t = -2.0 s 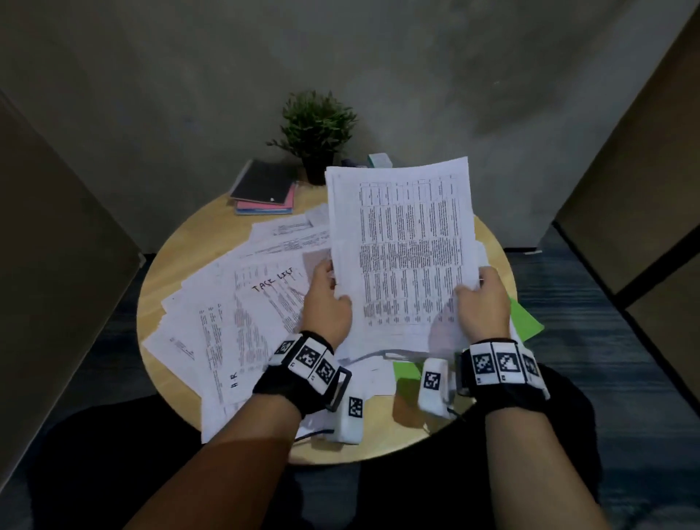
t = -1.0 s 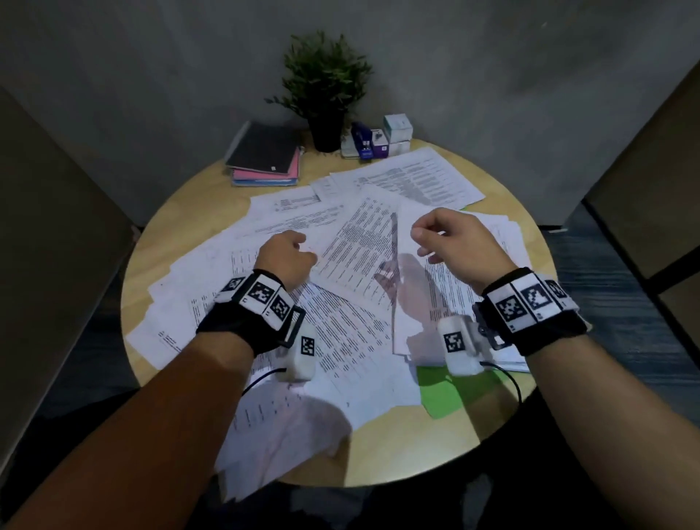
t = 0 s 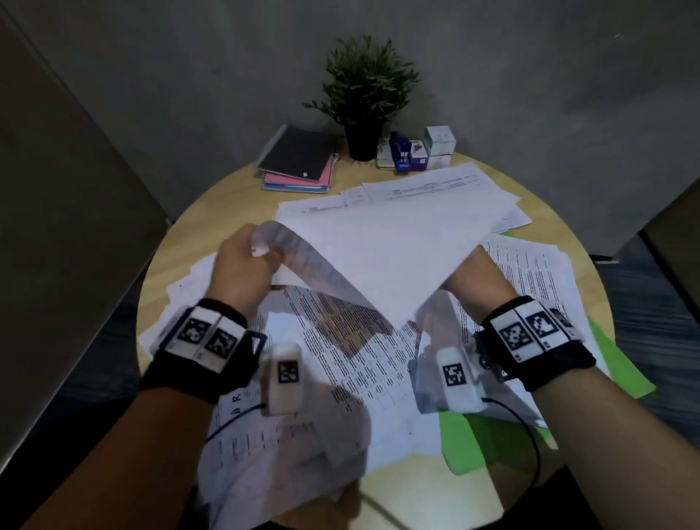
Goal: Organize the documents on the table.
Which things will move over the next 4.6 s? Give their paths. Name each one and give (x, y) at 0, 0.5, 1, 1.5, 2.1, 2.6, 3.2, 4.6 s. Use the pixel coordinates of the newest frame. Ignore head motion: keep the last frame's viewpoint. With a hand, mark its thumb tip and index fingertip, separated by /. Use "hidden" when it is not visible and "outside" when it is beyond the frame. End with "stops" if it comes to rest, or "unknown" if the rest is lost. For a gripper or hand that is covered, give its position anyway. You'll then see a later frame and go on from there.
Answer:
stack of printed papers: (388, 249) (414, 255) (385, 233) (349, 243) (401, 230) (379, 228) (402, 228) (445, 168)
left hand: (277, 254)/(282, 246) (324, 314)/(277, 289) (270, 280)/(256, 259) (273, 223)/(268, 200) (279, 307)/(240, 266) (238, 243)/(240, 234) (279, 234)/(279, 250) (340, 204)/(334, 187)
right hand: (420, 259)/(413, 244) (462, 235)/(457, 230) (444, 243)/(440, 224) (418, 253)/(415, 233) (451, 237)/(450, 215) (444, 237)/(435, 219) (457, 232)/(452, 212) (493, 197)/(499, 171)

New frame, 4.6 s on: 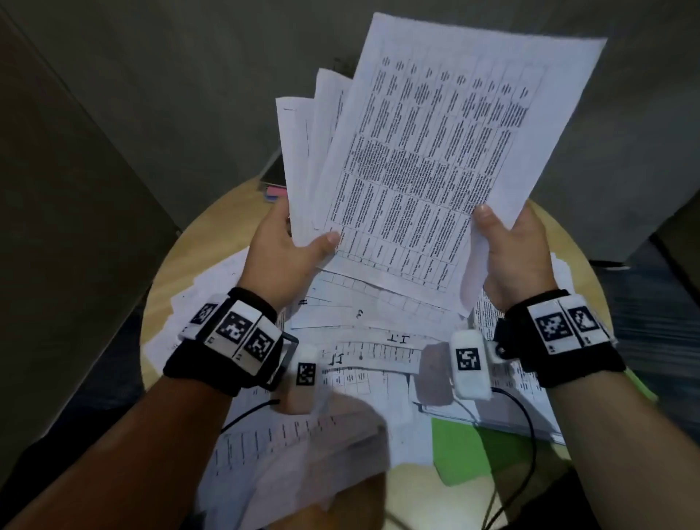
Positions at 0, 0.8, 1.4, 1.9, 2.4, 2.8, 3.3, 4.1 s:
stack of printed papers: (427, 180) (407, 192) (377, 212) (372, 207) (516, 263) (512, 327) stops
stack of papers marked with a circled 5: hidden hidden hidden hidden (307, 322) (307, 322) (307, 322) (326, 318)
left hand: (327, 217)/(322, 200) (325, 232)/(294, 197) (306, 232)/(292, 201) (299, 238)/(283, 209) (421, 253)/(420, 225) (458, 319)/(423, 283) (438, 290)/(413, 253) (277, 307)/(267, 292)
right hand: (478, 207)/(484, 181) (451, 215)/(470, 186) (444, 220)/(445, 199) (443, 223)/(442, 208) (592, 244)/(593, 233) (559, 320)/(584, 310) (551, 280)/(569, 269) (358, 304)/(380, 283)

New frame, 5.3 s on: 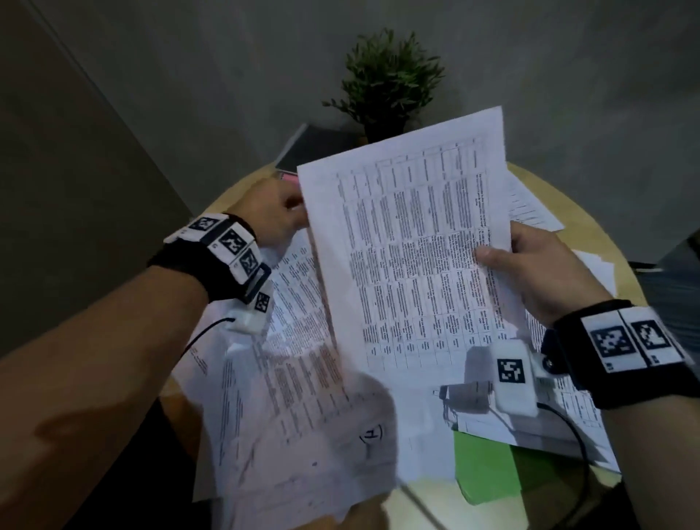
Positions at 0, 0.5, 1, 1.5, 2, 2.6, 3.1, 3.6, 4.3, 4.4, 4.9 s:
stack of papers marked with a circled 5: (413, 251) (383, 256) (502, 220) (508, 203) (515, 191) (490, 222) (430, 264) (490, 255) (482, 253) (476, 248) (483, 267)
left hand: (311, 214)/(313, 216) (358, 126)/(347, 144) (326, 249)/(322, 229) (315, 267)/(317, 264) (330, 163)/(333, 162) (348, 107)/(348, 107) (435, 133)/(436, 135) (341, 241)/(338, 219) (326, 206)/(330, 202) (317, 192)/(320, 188) (304, 219)/(316, 220)
right hand: (475, 250)/(463, 239) (432, 267)/(432, 259) (552, 226)/(552, 209) (553, 223)/(546, 217) (557, 213)/(550, 242) (533, 234)/(524, 210) (467, 246)/(467, 230) (556, 241)/(554, 224) (545, 238)/(546, 231) (545, 237)/(541, 225) (567, 252)/(563, 230)

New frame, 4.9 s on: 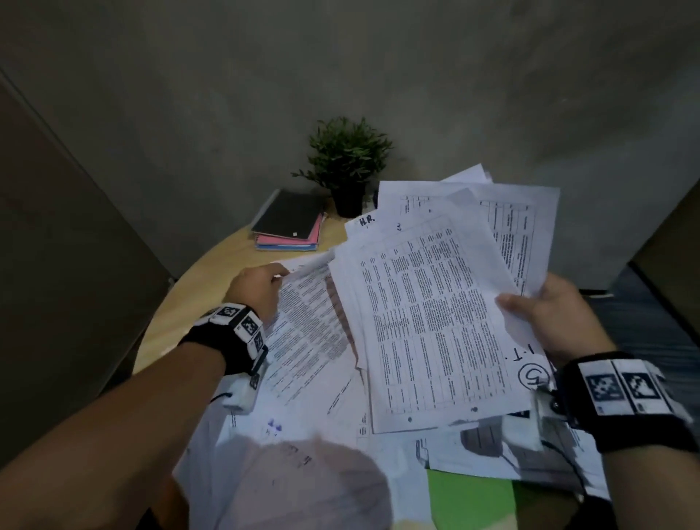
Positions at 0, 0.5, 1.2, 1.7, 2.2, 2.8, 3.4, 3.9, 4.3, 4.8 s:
stack of papers marked with a circled 5: (432, 311) (407, 291) (311, 338) (309, 316) (298, 363) (340, 331) (499, 358) (499, 369) stops
stack of papers marked I.T in blue: hidden hidden hidden hidden hidden hidden (325, 358) (325, 358) (309, 355) (313, 312)
left hand: (277, 278)/(288, 278) (227, 243)/(236, 237) (209, 368)/(209, 327) (208, 371)/(205, 346) (186, 364)/(167, 346) (255, 377)/(254, 349) (428, 392)/(430, 356) (299, 339)/(295, 316) (252, 365)/(250, 345) (248, 349)/(240, 317)
right hand: (499, 292)/(493, 274) (497, 299)/(483, 286) (422, 362)/(422, 317) (409, 372)/(412, 349) (386, 368)/(392, 332) (429, 391)/(426, 376) (599, 382)/(596, 371) (421, 366)/(429, 376) (351, 366)/(373, 384) (369, 330)/(370, 319)

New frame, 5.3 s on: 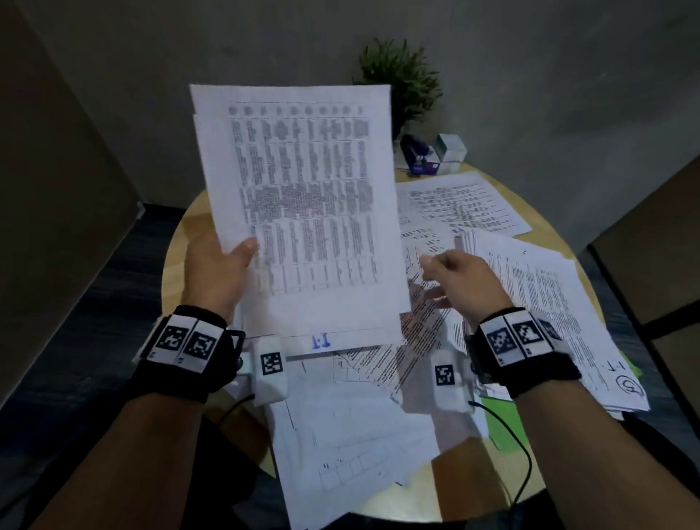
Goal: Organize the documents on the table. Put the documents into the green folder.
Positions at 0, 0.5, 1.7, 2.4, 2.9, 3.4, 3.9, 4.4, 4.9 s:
stack of papers marked I.T in blue: (304, 213) (295, 219) (344, 237) (394, 269) (377, 297) (344, 262) (295, 231) (311, 230) (333, 235)
left hand: (251, 236)/(245, 213) (239, 241)/(235, 219) (281, 259)/(287, 237) (307, 277)/(316, 258) (313, 284)/(319, 269) (284, 263)/(290, 240) (233, 252)/(233, 215) (246, 251)/(255, 221) (263, 259)/(270, 229)
right hand: (419, 256)/(423, 271) (404, 315)/(444, 290) (418, 276)/(407, 251) (459, 236)/(441, 227) (428, 255)/(411, 241) (411, 259)/(417, 245) (397, 312)/(439, 285) (432, 248)/(434, 215) (396, 233)/(381, 204)

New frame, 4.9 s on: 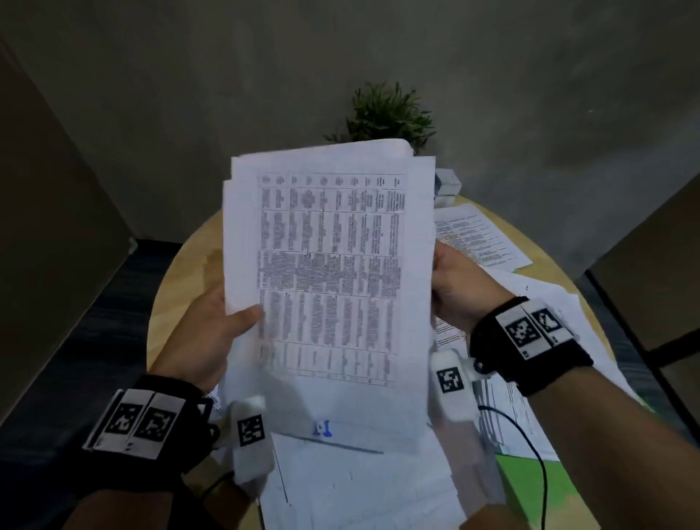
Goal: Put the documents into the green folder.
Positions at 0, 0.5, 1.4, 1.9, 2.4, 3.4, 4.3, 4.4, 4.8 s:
stack of papers marked I.T in blue: (330, 284) (269, 268) (267, 262) (276, 261) (288, 262) (286, 255) (309, 264) (317, 263) (257, 249)
left hand: (257, 310)/(263, 277) (208, 292)/(211, 259) (204, 289)/(204, 259) (215, 291)/(214, 256) (224, 290)/(229, 262) (227, 291)/(224, 252) (244, 292)/(244, 252) (249, 294)/(250, 253) (209, 286)/(207, 248)
right hand: (397, 279)/(379, 249) (374, 310)/(383, 268) (379, 318)/(419, 292) (417, 304)/(418, 300) (483, 268)/(474, 268) (405, 343)/(442, 317) (431, 242)/(428, 230) (420, 234)/(416, 221) (407, 279)/(414, 280)

